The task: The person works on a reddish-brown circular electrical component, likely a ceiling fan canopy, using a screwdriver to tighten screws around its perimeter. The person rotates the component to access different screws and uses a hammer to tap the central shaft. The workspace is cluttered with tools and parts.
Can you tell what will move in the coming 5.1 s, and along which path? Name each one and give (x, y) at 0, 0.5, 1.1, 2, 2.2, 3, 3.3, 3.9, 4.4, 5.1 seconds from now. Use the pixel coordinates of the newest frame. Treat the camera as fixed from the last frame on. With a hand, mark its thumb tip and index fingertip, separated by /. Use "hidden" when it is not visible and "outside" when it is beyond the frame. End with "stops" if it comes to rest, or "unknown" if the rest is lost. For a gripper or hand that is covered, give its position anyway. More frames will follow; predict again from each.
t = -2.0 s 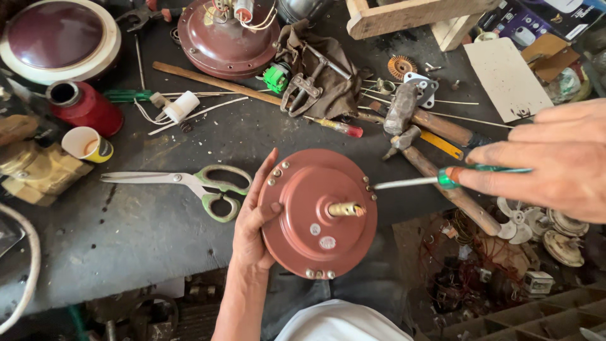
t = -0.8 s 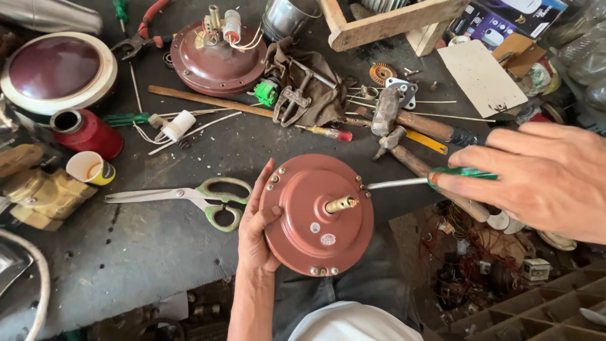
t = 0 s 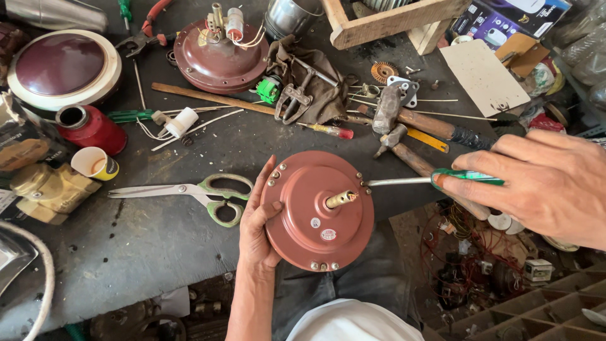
reddish-brown fan motor housing with stickers: (318, 211) (315, 207) (313, 211) (319, 201) (317, 201) (316, 205) (309, 198) (304, 194) (305, 194) (309, 198)
long green-handled screwdriver: (436, 178) (427, 177) (444, 191) (386, 159) (421, 166) (382, 201) (368, 167) (445, 200) (440, 214) (441, 210)
left hand: (281, 206)/(273, 159) (278, 204)/(276, 159) (279, 208)/(279, 163) (274, 177)/(263, 142) (271, 174)/(255, 139) (279, 168)/(269, 153) (258, 178)/(246, 157) (256, 199)/(241, 172) (258, 203)/(243, 173) (263, 208)/(247, 178)
right hand: (492, 191)/(440, 178) (481, 199)/(423, 179) (496, 208)/(441, 190) (428, 186)/(415, 156) (450, 190)/(446, 162) (390, 232)/(388, 209) (377, 196)/(378, 173) (463, 217)/(461, 190) (461, 231)/(459, 210) (464, 231)/(456, 202)

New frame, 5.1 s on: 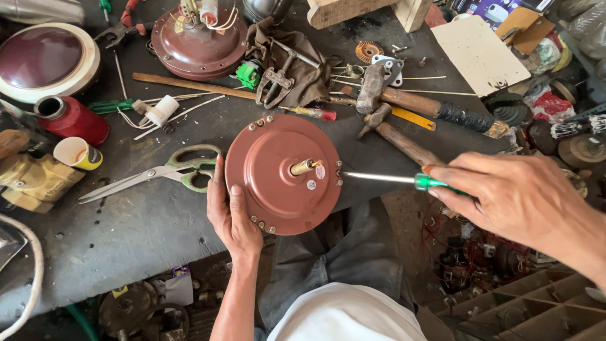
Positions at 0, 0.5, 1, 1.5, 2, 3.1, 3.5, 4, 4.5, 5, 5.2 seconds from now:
reddish-brown fan motor housing with stickers: (283, 174) (277, 167) (271, 157) (271, 162) (267, 153) (274, 172) (271, 176) (285, 177) (285, 176) (291, 163) (296, 152)
long green-handled screwdriver: (415, 180) (388, 149) (414, 165) (383, 145) (393, 155) (366, 138) (345, 164) (339, 162) (341, 161) (396, 155) (436, 171)
left hand: (235, 184)/(220, 157) (233, 178)/(217, 152) (231, 171)/(215, 149) (225, 169)/(209, 144) (227, 167)/(215, 144) (236, 184)/(191, 155) (249, 191)/(188, 148) (285, 160)/(276, 133) (289, 157)/(288, 127) (312, 141)/(300, 126) (318, 130)/(305, 116)
right hand: (436, 199)/(429, 170) (437, 159)/(389, 137) (446, 171)/(417, 158) (427, 150)/(401, 133) (421, 167)/(390, 147) (400, 160)/(392, 127) (346, 199)/(347, 170) (333, 201)/(338, 169) (334, 197)/(338, 167) (411, 182)/(412, 151) (455, 193)/(454, 169)

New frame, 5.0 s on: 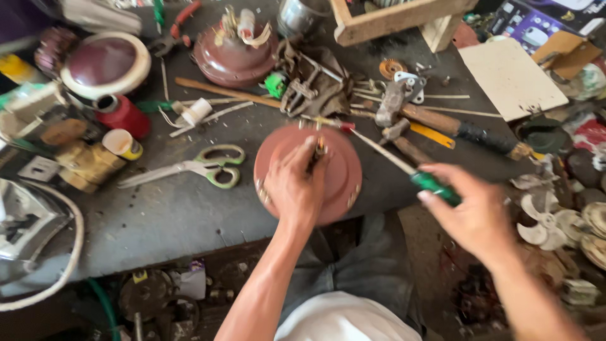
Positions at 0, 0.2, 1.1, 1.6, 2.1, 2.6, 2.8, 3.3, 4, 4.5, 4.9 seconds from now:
reddish-brown fan motor housing with stickers: (309, 172) (315, 163) (314, 163) (315, 159) (309, 156) (306, 153) (311, 157) (313, 164) (319, 161) (322, 163) (326, 170)
long green-handled screwdriver: (409, 171) (448, 189) (433, 204) (405, 173) (410, 181) (421, 189) (409, 181) (408, 113) (397, 131) stops
left hand: (329, 153)/(319, 140) (336, 144)/(325, 130) (337, 146)/(328, 130) (309, 139)/(280, 107) (275, 139)/(271, 117) (273, 138)/(264, 112) (276, 138)/(265, 112) (277, 144)/(268, 121) (280, 143)/(272, 123) (279, 141)/(273, 120) (282, 146)/(278, 124)
right hand: (424, 198)/(425, 169) (467, 212)/(466, 188) (467, 227)/(451, 208) (456, 181)/(412, 162) (444, 194)/(403, 175) (450, 194)/(412, 182) (433, 191)/(414, 170) (420, 130)/(422, 106) (310, 151)/(327, 124) (327, 151)/(316, 136) (323, 164)/(320, 134)

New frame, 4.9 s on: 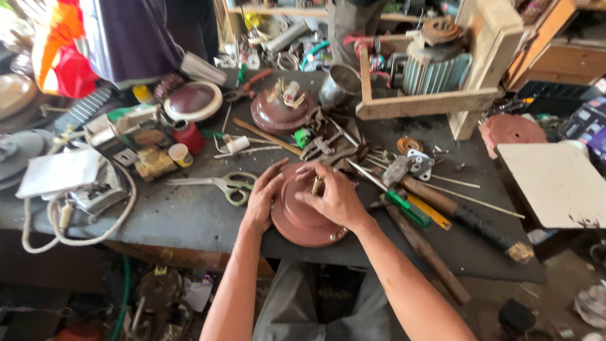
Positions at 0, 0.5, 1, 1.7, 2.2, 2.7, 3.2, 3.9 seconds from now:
reddish-brown fan motor housing with stickers: (309, 205) (311, 205) (305, 203) (309, 218) (321, 298) (349, 323) (339, 316) (355, 317)
left hand: (281, 177)/(286, 162) (282, 176)/(289, 162) (280, 176)/(286, 161) (285, 223)/(256, 188) (319, 297)/(334, 244) (337, 269)/(376, 263) (311, 252)/(349, 252) (288, 248)/(327, 248)
right hand: (299, 195)/(304, 172) (303, 190)/(313, 181) (304, 191)/(298, 178) (324, 158)/(312, 179) (372, 188)/(347, 238) (387, 274)/(350, 318) (443, 225)/(396, 298) (420, 288)/(364, 331)

